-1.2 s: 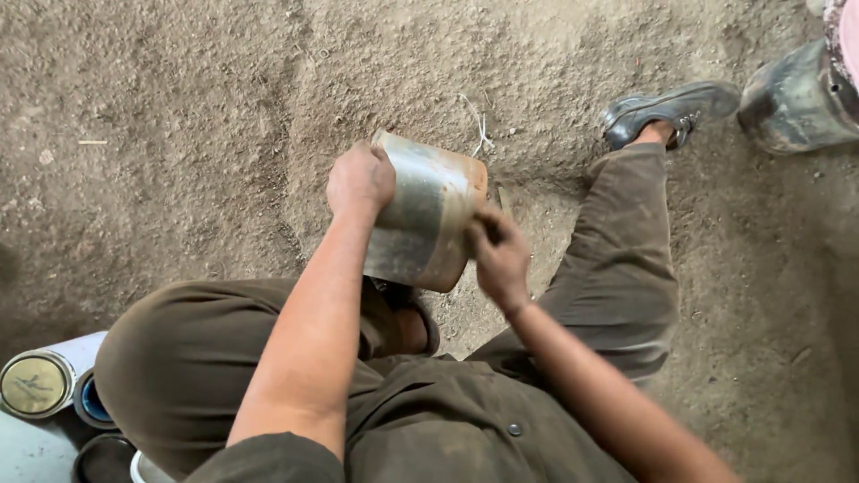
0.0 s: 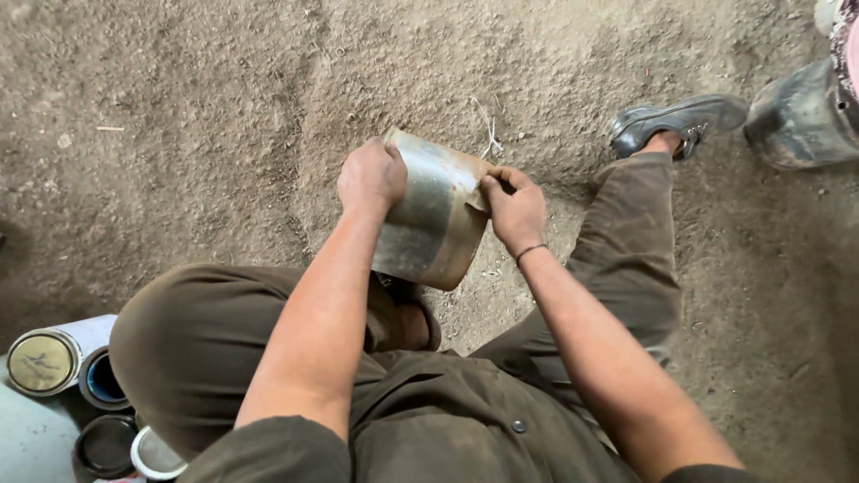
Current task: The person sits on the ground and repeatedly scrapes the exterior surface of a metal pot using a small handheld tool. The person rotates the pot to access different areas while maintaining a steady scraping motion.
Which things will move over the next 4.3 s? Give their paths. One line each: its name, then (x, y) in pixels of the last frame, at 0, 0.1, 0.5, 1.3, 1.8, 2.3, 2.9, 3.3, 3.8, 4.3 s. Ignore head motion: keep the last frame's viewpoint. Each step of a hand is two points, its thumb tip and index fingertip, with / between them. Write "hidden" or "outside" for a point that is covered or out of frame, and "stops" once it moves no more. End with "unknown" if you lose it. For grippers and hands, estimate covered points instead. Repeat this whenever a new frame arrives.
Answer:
right hand: (488, 179)/(490, 174) (483, 201)/(486, 193) (489, 184)/(490, 186) (482, 180)/(484, 177) (486, 170)/(489, 167) (490, 169)/(491, 168) (481, 197)/(480, 193) (487, 175)/(485, 171) (489, 181)/(490, 177) (479, 209)/(477, 211)

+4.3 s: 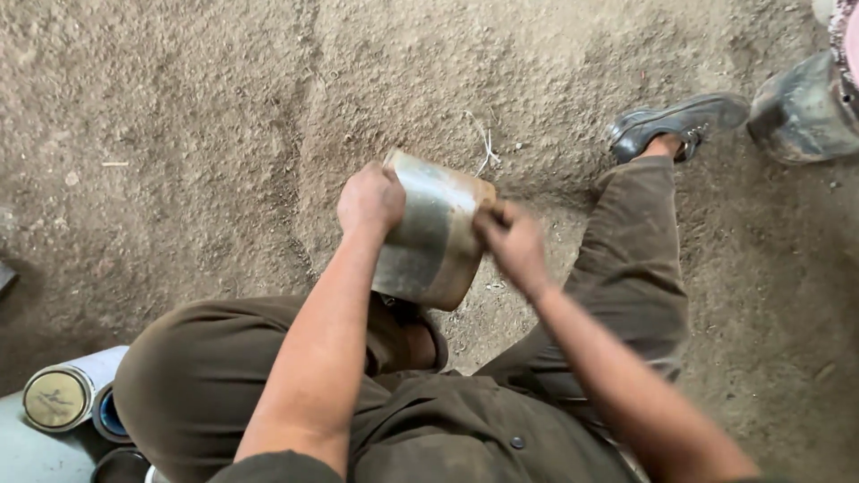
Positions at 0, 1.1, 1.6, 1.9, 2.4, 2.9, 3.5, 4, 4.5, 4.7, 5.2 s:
small brown piece of sandpaper: (482, 224) (488, 209) (489, 205) (477, 256) (477, 256) (475, 252) (469, 203) (469, 211) (475, 222) (475, 222) (478, 233)
left hand: (387, 169)/(383, 179) (393, 160)/(392, 163) (392, 165)/(392, 166) (389, 162)/(390, 165) (391, 164)/(389, 168) (387, 160)/(385, 167) (386, 160)/(378, 171) stops
right hand: (478, 224)/(477, 225) (486, 202)/(485, 201) (494, 189)/(494, 186) (482, 240)/(488, 229) (482, 236)/(490, 225) (480, 240)/(482, 230) (481, 193)/(494, 181) (478, 210)/(487, 193) (488, 216)/(490, 209) (487, 210)/(484, 209) (487, 222)/(485, 220)

